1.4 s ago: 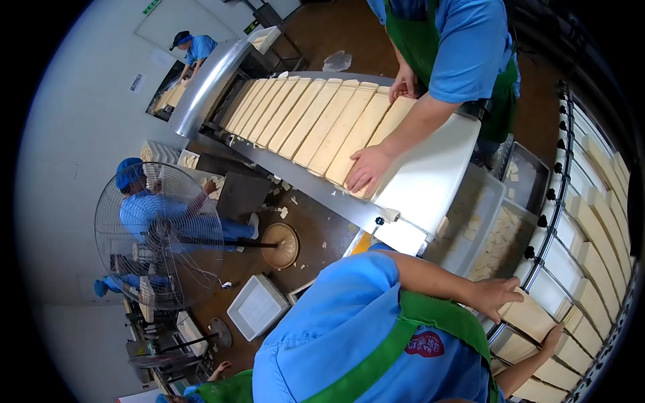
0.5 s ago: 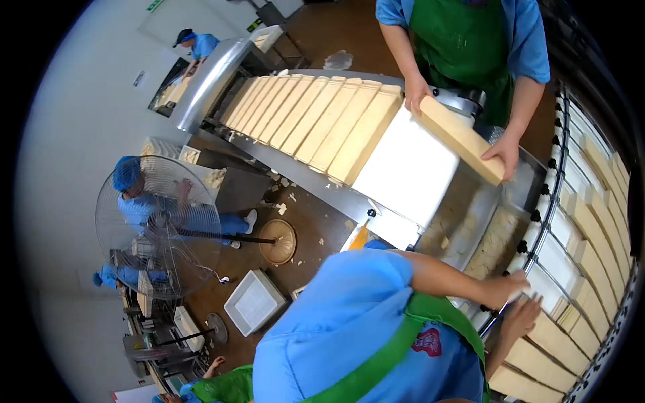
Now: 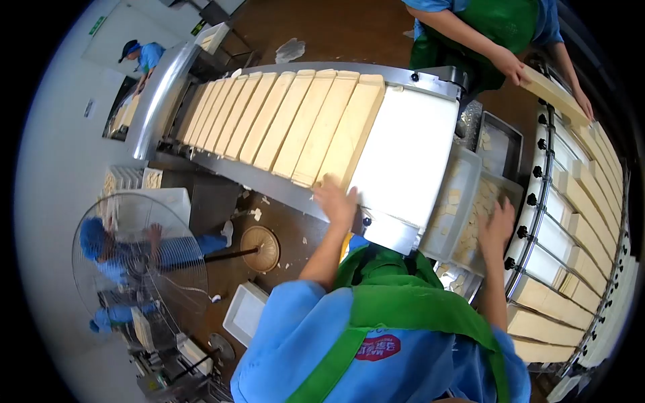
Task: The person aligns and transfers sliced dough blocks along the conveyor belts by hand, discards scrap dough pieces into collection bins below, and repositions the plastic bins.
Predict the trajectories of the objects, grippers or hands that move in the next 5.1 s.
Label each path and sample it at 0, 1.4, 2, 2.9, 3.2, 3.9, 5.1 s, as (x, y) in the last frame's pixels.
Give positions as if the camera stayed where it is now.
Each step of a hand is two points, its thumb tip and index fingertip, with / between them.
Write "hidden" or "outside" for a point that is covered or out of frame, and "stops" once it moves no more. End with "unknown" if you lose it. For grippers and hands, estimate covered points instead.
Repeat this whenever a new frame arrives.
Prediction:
long sliced dough block: (353, 131) (501, 197) (547, 267) (562, 284) (560, 280) stops
long sliced dough block: (303, 125) (303, 125) (303, 125) hidden hidden (354, 135) (489, 181)
left hand: (351, 191)/(324, 175) (430, 204)/(435, 170) (520, 269)/(538, 254) (531, 271)/(546, 261) (507, 244)/(523, 229) (345, 191)/(319, 173) (451, 191)/(451, 155)
right hand: (482, 215)/(497, 197) (520, 190)/(539, 207) (564, 271)/(562, 278) (559, 253)/(568, 256) (536, 254)/(551, 250) (408, 154)/(419, 135) (535, 185)/(551, 204)

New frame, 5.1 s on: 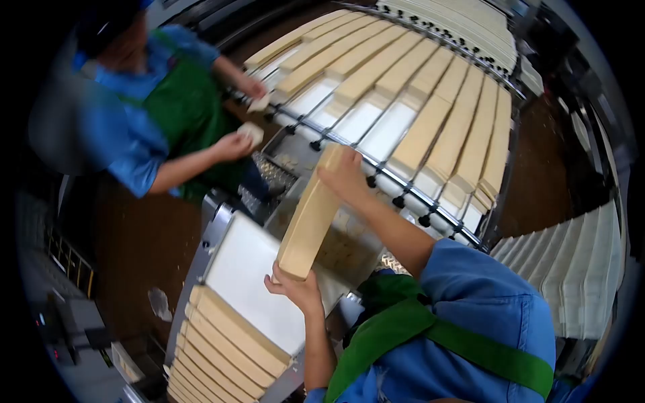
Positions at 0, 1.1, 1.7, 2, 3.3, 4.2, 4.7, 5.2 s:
long sliced dough block: (310, 212) (384, 127) (408, 111) stops
long sliced dough block: (228, 348) (228, 348) (228, 348) (228, 348) (251, 313) (274, 297) (296, 233) (348, 128)
small dough scrap: hidden (324, 168) hidden hidden (322, 304) (322, 304) hidden hidden
left hand: (308, 269)/(274, 264) (369, 160)/(360, 143) (329, 262)/(330, 266) (312, 302)/(313, 305) (284, 349)/(263, 358) (291, 329)/(261, 329) (304, 282)/(272, 276) (336, 153)/(318, 127)
right hand: (319, 171)/(344, 147) (398, 111)/(409, 100) (376, 125)/(381, 123) (317, 210)/(325, 207) (206, 309)/(198, 288) (245, 275)/(249, 252) (293, 204)/(310, 185) (367, 94)/(374, 100)

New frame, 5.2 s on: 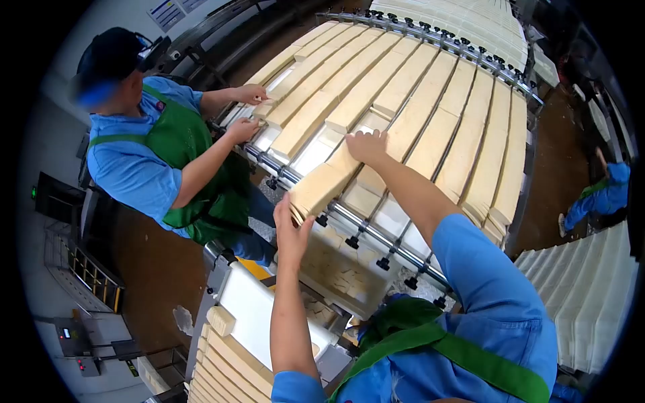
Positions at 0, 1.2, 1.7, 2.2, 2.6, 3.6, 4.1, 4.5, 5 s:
long sliced dough block: (328, 179) (368, 137) (369, 133) stops
long sliced dough block: (232, 375) (232, 375) (232, 375) (232, 375) (247, 362) (259, 345) (290, 306) (442, 299) (477, 279)
small dough scrap: hidden (320, 228) (315, 289) (310, 345) hidden hidden hidden hidden hidden
left hand: (309, 218)/(286, 194) (323, 236)/(309, 221) (331, 320)/(315, 311) (301, 367)/(301, 368) (284, 391)/(272, 402) (285, 379)/(266, 382) (293, 360)/(266, 356) (397, 354)/(413, 352) (445, 349)/(453, 347)
right hand: (348, 135)/(360, 138) (323, 159)/(333, 131) (323, 193)/(323, 168) (323, 323)/(320, 320) (301, 384)/(300, 381) (217, 334)/(214, 315) (271, 291)/(290, 262) (481, 242)/(493, 234) (492, 221)/(498, 216)

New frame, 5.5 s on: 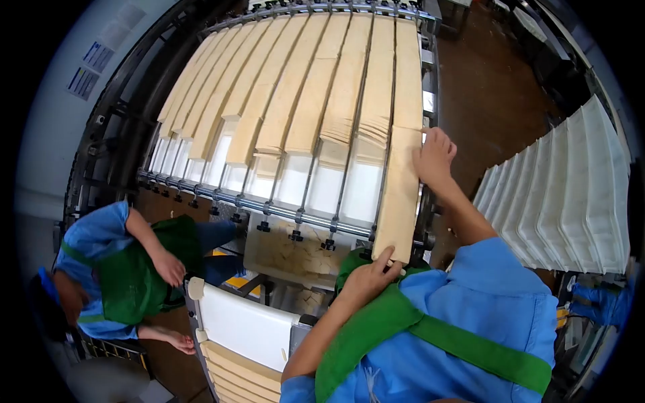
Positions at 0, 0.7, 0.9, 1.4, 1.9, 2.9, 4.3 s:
long sliced dough block: (399, 196) (403, 195) (403, 193) (403, 194) (401, 199) (398, 197) (385, 191)
small dough scrap: hidden hidden (396, 257) (276, 352) (276, 352) (276, 352) hidden
left hand: (385, 277)/(396, 262) (384, 271)/(385, 267) (382, 270)/(383, 268) (303, 297)/(291, 290) (299, 304)/(298, 301) (299, 305)/(298, 301) (273, 316)/(264, 317)
right hand: (419, 148)/(426, 132) (410, 197)/(413, 172) (399, 265)/(394, 250) (397, 265)/(391, 265) (395, 264)/(388, 266) (394, 264)/(389, 263) (383, 254)/(373, 244)

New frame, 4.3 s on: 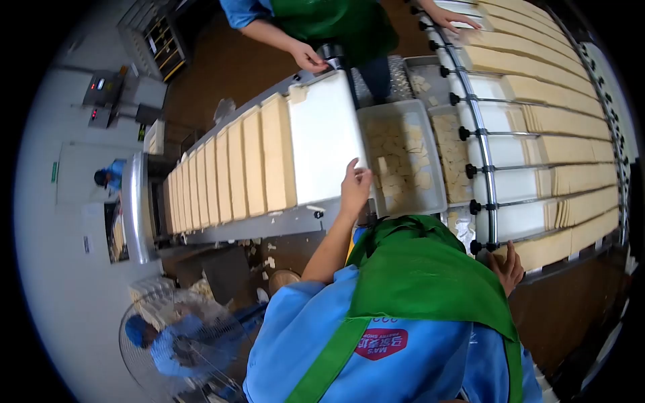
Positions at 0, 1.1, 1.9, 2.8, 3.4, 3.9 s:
long sliced dough block: (254, 162) (254, 162) (261, 157) (269, 157) (393, 137) (517, 229)
left hand: (368, 172)/(356, 161) (392, 180)/(370, 176) (284, 205)/(258, 207) (290, 204)/(264, 192) (342, 177)/(331, 147) (458, 252)/(482, 222)
right hand: (486, 266)/(490, 253) (505, 256)/(506, 251) (412, 197)/(405, 190) (268, 120)/(278, 99) (432, 121)/(466, 124) (549, 208)/(549, 217)

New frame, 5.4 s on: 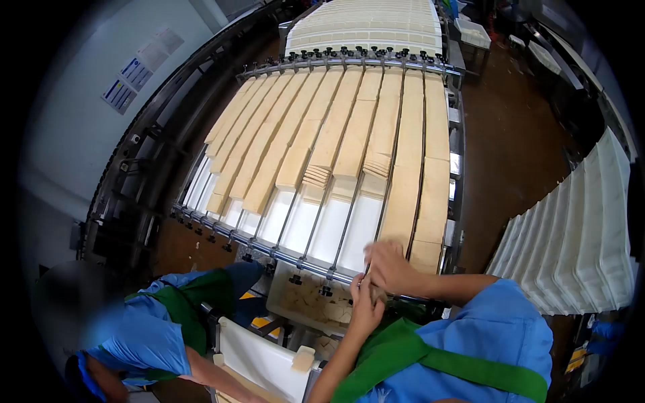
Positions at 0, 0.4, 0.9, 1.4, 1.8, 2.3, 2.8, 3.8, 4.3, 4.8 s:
long sliced dough block: (401, 212) (397, 218) (384, 225) (384, 225) (384, 225) (384, 225) (384, 225) (384, 225) (384, 225) hidden
long sliced dough block: outside outside outside (268, 386) (269, 376) (275, 357) (293, 311) (362, 238) (367, 218) (367, 193)
small dough scrap: (375, 292) (309, 320) (287, 402) (287, 402) (287, 402) (287, 402) hidden hidden hidden hidden
left hand: (377, 298)/(369, 273) (314, 329)/(288, 317) (300, 365)/(287, 359) outside outside (289, 402)/outside (283, 370)/(258, 369) (354, 296)/(332, 278) (355, 275)/(341, 255) (306, 335)/(287, 327)
right hand: (374, 272)/(367, 259) (377, 298)/(369, 292) (368, 289)/(363, 288) (269, 383)/(254, 371) (226, 391)/(214, 379) (228, 369)/(220, 349) (260, 293)/(267, 271) (363, 180)/(374, 170) (348, 220)/(343, 208) (338, 260)/(329, 255)

